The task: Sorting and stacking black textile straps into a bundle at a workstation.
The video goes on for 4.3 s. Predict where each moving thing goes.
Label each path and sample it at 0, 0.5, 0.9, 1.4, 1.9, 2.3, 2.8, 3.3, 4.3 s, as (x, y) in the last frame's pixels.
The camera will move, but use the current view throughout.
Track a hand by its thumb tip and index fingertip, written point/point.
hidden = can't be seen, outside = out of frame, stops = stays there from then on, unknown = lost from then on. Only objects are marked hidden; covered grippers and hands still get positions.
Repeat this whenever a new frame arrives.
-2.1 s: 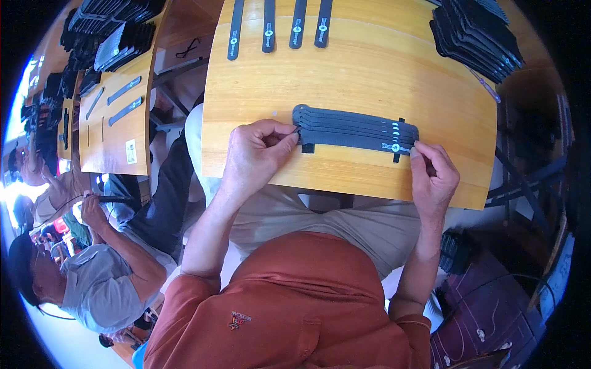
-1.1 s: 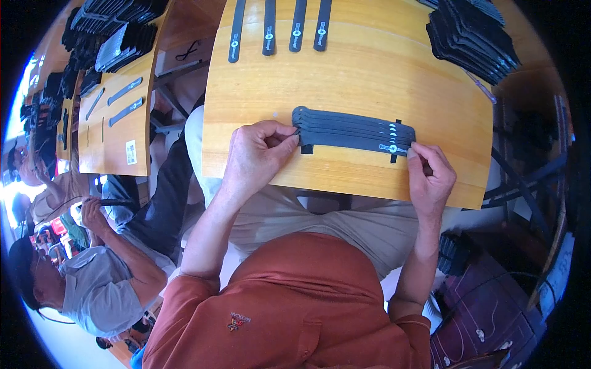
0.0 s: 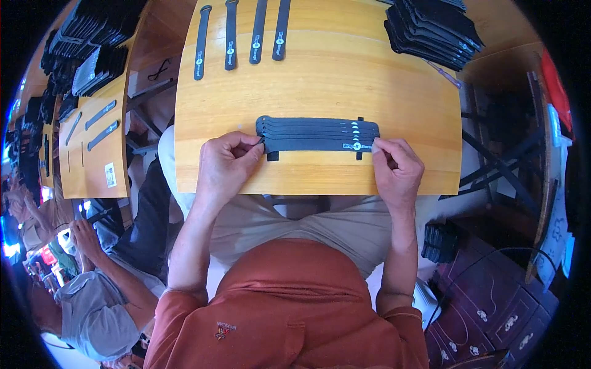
black strap with logo: (317, 145) (317, 144) (319, 142) (332, 141) (318, 140) stops
black strap with logo: (283, 22) (283, 22) (283, 22) (283, 22) (283, 22) (283, 22) (283, 22) (282, 17) (274, 203)
left hand: (259, 147)/(258, 143) (259, 149)/(257, 143) (262, 146)/(259, 134) (263, 145)/(259, 135) (261, 146)/(259, 136) (280, 164)/(273, 134) (272, 177)/(261, 136) (273, 178)/(262, 138) (238, 176)/(249, 172)
right hand: (377, 148)/(377, 143) (377, 147)/(377, 142) (379, 147)/(378, 141) (274, 173)/(274, 143) (340, 170)/(352, 143) (350, 167)/(361, 142) (360, 147)/(369, 130) (287, 60)/(287, 44) (348, 226)/(351, 217)

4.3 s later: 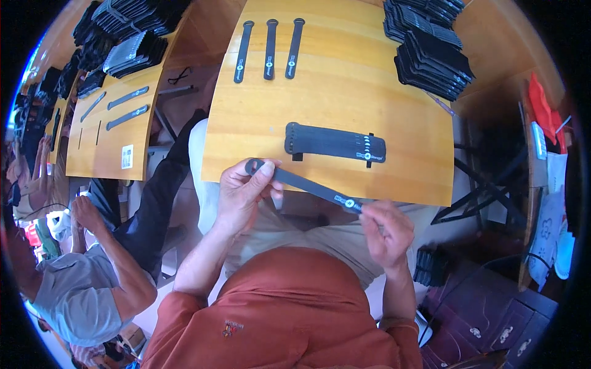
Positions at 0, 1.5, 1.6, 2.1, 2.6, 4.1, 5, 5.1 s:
black strap with logo: (307, 185) (334, 155) stops
left hand: (268, 168)/(277, 166) (283, 152)/(283, 151) stops
right hand: (359, 220)/(363, 211) (383, 165)/(384, 158) (383, 165)/(384, 158) unknown

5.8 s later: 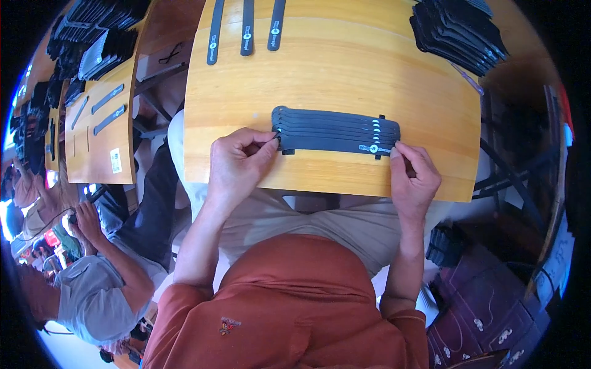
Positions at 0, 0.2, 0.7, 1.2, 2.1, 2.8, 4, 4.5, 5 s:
black strap with logo: (334, 145) (334, 144) (334, 145) (334, 144) (354, 146) (327, 143) (334, 147) stops
black strap with logo: (278, 16) (278, 16) (278, 16) (278, 16) (278, 16) (278, 16) (309, 12) (258, 183) (285, 233)
left hand: (271, 143)/(271, 140) (272, 142)/(271, 140) (272, 142)/(271, 140) (273, 141)/(272, 140) (275, 136)/(274, 134) (277, 162)/(282, 134) (284, 169)/(284, 135) (273, 177)/(292, 144) (229, 176)/(280, 173)
right hand: (395, 151)/(396, 143) (394, 150)/(396, 144) (394, 151)/(394, 146) (395, 150)/(396, 145) (292, 174)/(298, 139) (323, 173)/(337, 140) (318, 58)/(316, 44) (344, 232)/(339, 234) (359, 222)/(359, 220)

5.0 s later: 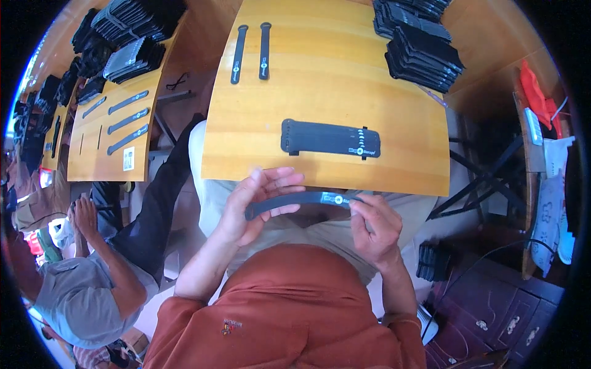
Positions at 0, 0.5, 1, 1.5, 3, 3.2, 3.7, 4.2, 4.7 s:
black strap with logo: (301, 197) (316, 188) (325, 163) (331, 153) stops
left hand: (249, 166)/(289, 168) (269, 194)/(274, 179) (278, 162)/(278, 158) (282, 149)/(283, 148) stops
right hand: (355, 209)/(354, 202) (366, 196)/(371, 186) (374, 175)/(378, 165) (380, 163)/(381, 154) (380, 157)/(381, 152) stops

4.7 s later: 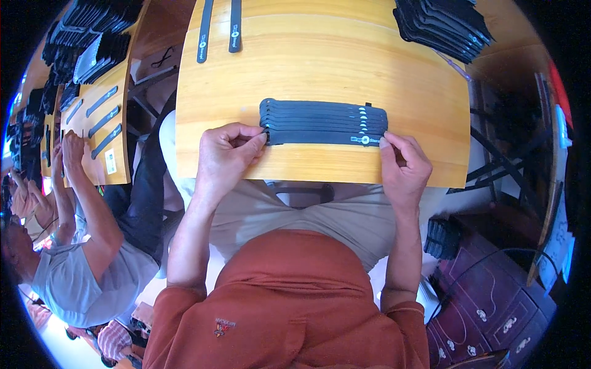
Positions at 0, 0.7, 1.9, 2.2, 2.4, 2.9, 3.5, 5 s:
black strap with logo: (323, 137) (322, 138) (323, 137) (323, 136) (321, 136) (330, 137) (310, 137) (323, 136)
left hand: (263, 135)/(264, 135) (263, 136)/(263, 135) (265, 136)/(265, 135) (265, 135)/(265, 136) (263, 136)/(264, 134) (262, 136)/(261, 134) (268, 147)/(271, 132) (263, 167)/(255, 133)
right hand: (384, 141)/(385, 136) (383, 142)/(384, 136) (386, 142)/(385, 135) (384, 141)/(385, 135) (371, 145)/(375, 132) (290, 165)/(296, 137) (305, 166)/(314, 139) (290, 104)/(293, 87)

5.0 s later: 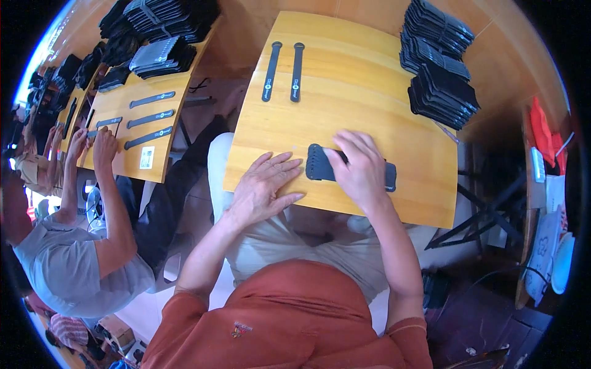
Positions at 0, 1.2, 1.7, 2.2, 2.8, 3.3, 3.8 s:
black strap with logo: (296, 71) (301, 192) (323, 207) (344, 190) (348, 186) stops
left hand: (299, 198)/(298, 169) (267, 169)/(278, 167) (290, 191)/(290, 183) (304, 183)/(303, 176) (304, 177)/(303, 176) stops
right hand: (332, 152)/(337, 140) (339, 239)/(343, 233) (371, 222)/(373, 213) (387, 205)/(388, 195) (393, 197)/(395, 190) stops

